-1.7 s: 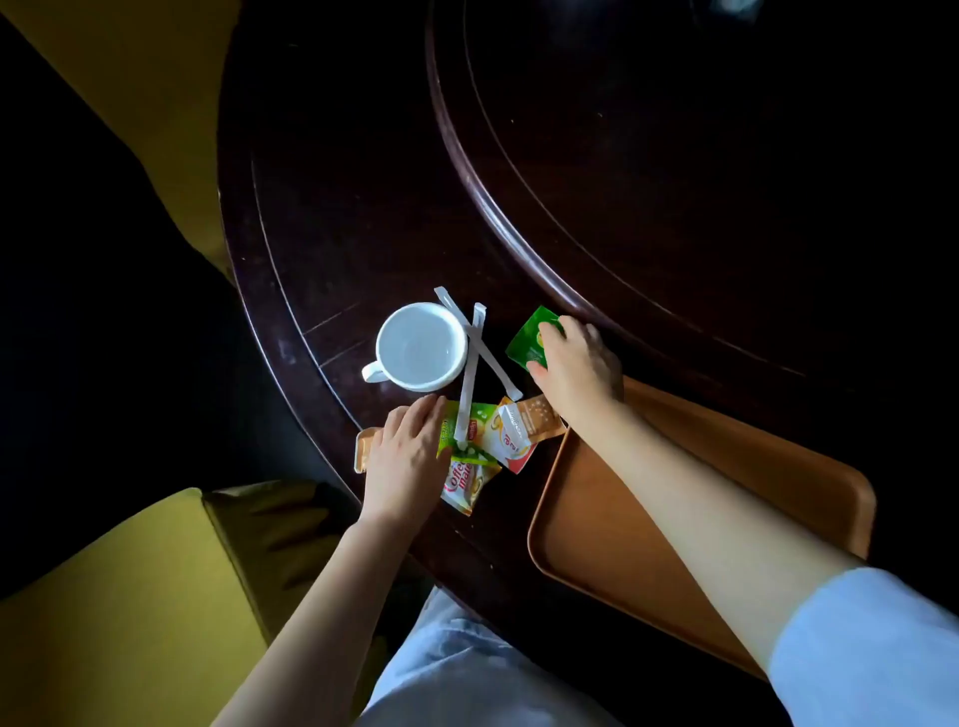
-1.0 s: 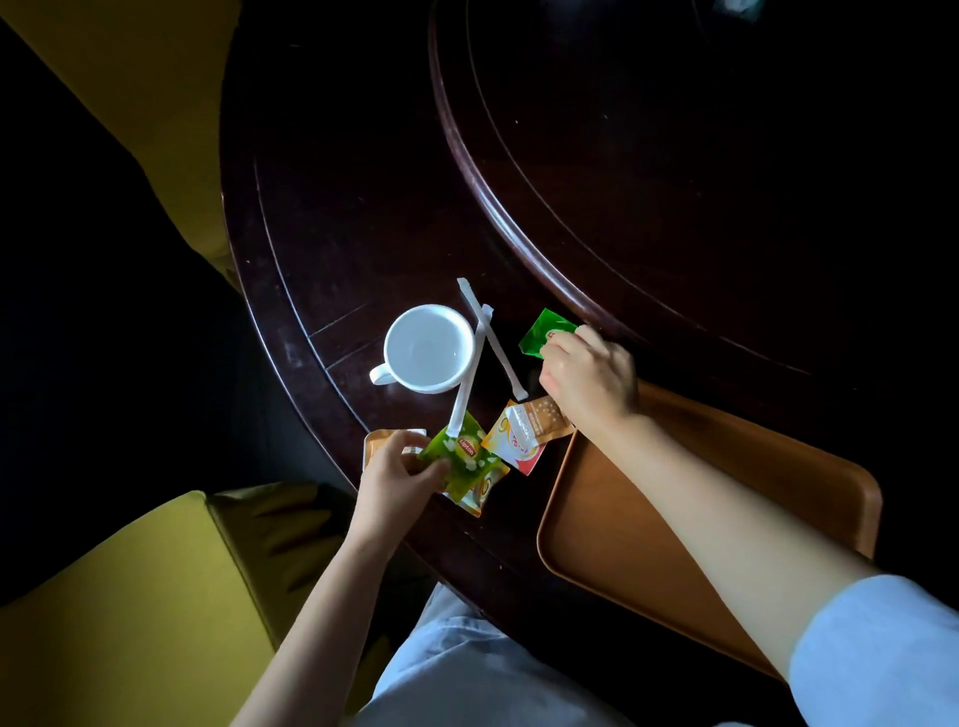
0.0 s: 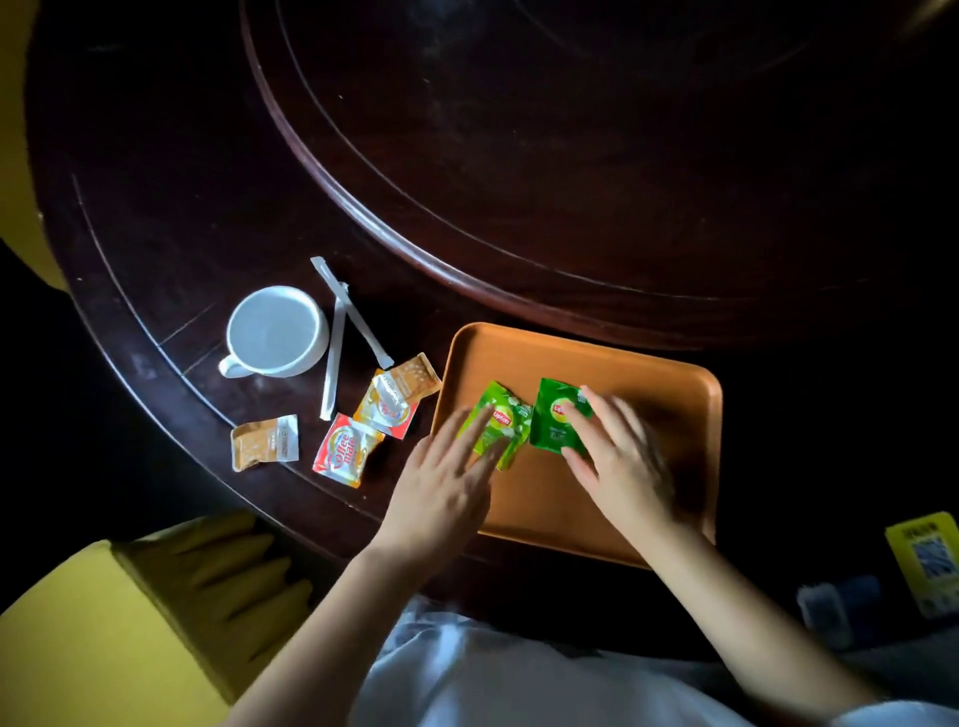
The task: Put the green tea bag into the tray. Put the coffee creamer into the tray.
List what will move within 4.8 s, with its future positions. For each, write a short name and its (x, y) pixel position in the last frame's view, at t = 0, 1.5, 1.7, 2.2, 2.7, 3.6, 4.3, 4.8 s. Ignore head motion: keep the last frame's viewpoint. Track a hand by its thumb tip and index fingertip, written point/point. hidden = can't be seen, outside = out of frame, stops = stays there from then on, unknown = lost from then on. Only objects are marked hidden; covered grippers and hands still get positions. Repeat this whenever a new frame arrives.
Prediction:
dark green tea bag: (562, 415) (551, 379) stops
light green tea bag: (498, 423) (489, 367) stops
Coffee-mate creamer packet: (346, 450) (346, 450) (346, 450) (346, 450) (350, 448) (445, 455) (469, 444) (469, 434)
Coffee-mate creamer packet: (387, 405) (387, 405) (387, 405) (387, 405) (380, 398) (534, 450) (560, 459) (545, 447)
left hand: (482, 482)/(498, 433) (499, 448)/(496, 385) (504, 450)/(500, 386) (338, 477)/(325, 453) (345, 478)/(320, 445) (432, 459)/(436, 449) (473, 531)/(484, 471) (488, 518)/(485, 466)
right hand: (570, 450)/(571, 408) (561, 421)/(554, 384) (557, 424)/(555, 384) (412, 447)/(401, 411) (404, 435)/(395, 434) (564, 442)/(551, 440) (566, 496)/(556, 459) (542, 477)/(543, 446)

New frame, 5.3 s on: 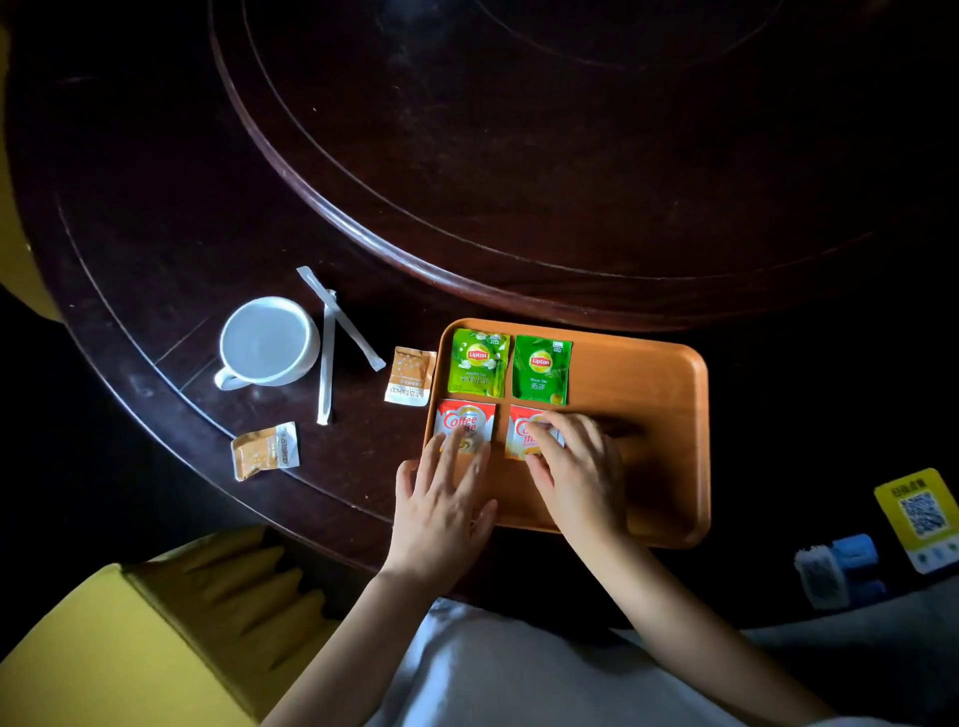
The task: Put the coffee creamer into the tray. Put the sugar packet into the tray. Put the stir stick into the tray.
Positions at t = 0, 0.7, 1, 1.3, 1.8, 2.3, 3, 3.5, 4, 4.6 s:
brown sugar packet: (265, 450) (268, 449) (267, 451) (279, 463) (461, 491) stops
brown sugar packet: (411, 376) (408, 377) (409, 378) (410, 393) (566, 461) (536, 487) (537, 493) (524, 493) stops
left hand: (490, 504)/(478, 448) (261, 463)/(238, 422) (263, 468)/(244, 446) (258, 469)/(260, 462) (443, 481)/(465, 471) (455, 517)/(467, 478) (467, 555)/(470, 504) (434, 519)/(429, 475) (319, 395)/(309, 406) (316, 399)/(324, 400)
right hand: (533, 459)/(533, 431) (408, 383)/(415, 340) (409, 381)/(414, 348) (417, 378)/(414, 380) (586, 445)/(565, 436) (547, 489)/(532, 489) (537, 543)/(521, 511) (523, 517)/(510, 494) (371, 345)/(384, 332) (370, 340)/(377, 338)

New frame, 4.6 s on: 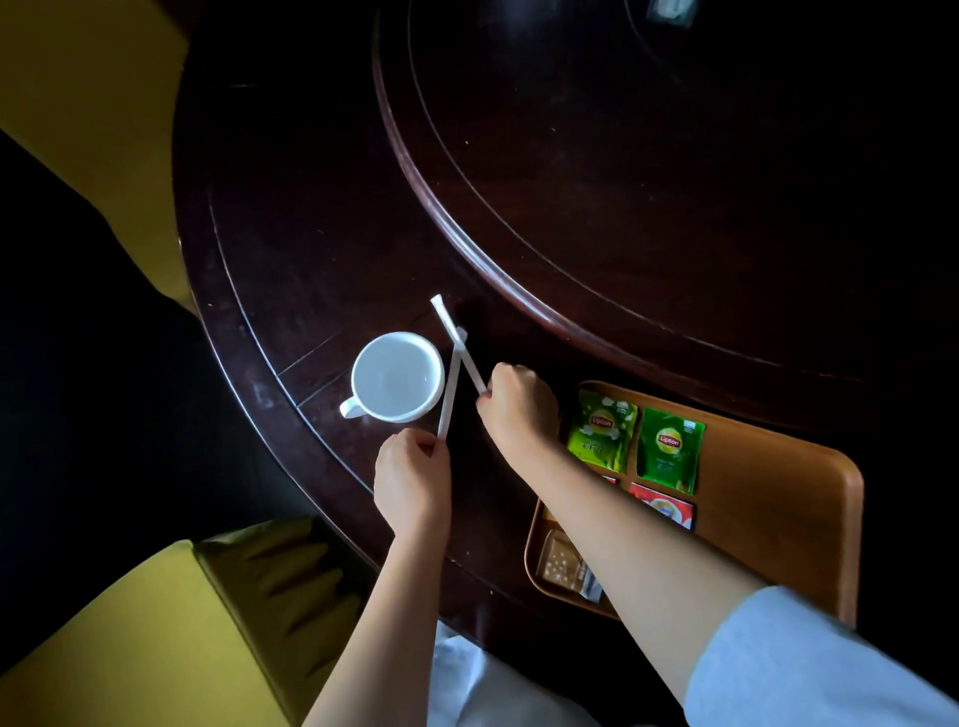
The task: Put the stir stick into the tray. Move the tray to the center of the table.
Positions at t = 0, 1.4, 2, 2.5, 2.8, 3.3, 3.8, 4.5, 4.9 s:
white wrapped stir stick: (451, 390) (783, 553) (747, 534) (732, 532) (722, 530) (792, 267) stops
white wrapped stir stick: (460, 346) (796, 561) (783, 554) (775, 547) (772, 547) (837, 279) stops
left hand: (431, 440)/(437, 442) (756, 597)/(740, 562) (734, 623)/(742, 533) (754, 608)/(772, 527) (751, 613)/(770, 530) (542, 493)/(527, 469) (547, 507)/(549, 487) (530, 449)/(541, 420) (599, 318)/(603, 290)
right hand: (491, 386)/(496, 384) (799, 621)/(818, 588) (764, 626)/(788, 561) (768, 626)/(785, 558) (770, 625)/(787, 559) (864, 591)/(897, 548) (843, 584)/(843, 561) (881, 556)/(887, 528) (947, 423)/(943, 394)

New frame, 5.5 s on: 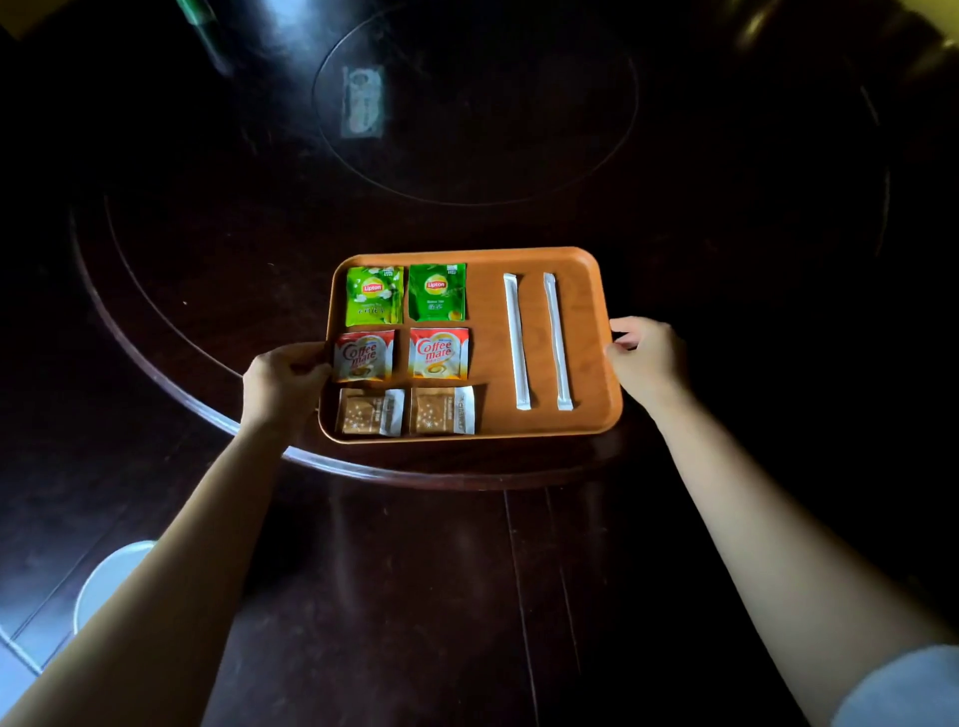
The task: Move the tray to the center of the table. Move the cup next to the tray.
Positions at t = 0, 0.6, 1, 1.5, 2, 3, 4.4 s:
white cup: (123, 592) (123, 592) (123, 592) (123, 592) (140, 598) (168, 414) (280, 332)
left hand: (326, 366)/(328, 344) (330, 373)/(329, 346) (324, 374)/(323, 349) (266, 634)/(258, 604) (82, 686)/(92, 651) (86, 447)/(104, 461) (216, 337)/(232, 328)
right hand: (612, 346)/(604, 325) (606, 331)/(603, 308) (608, 329)/(614, 308) (474, 601)/(461, 552) (428, 639)/(425, 564) stops

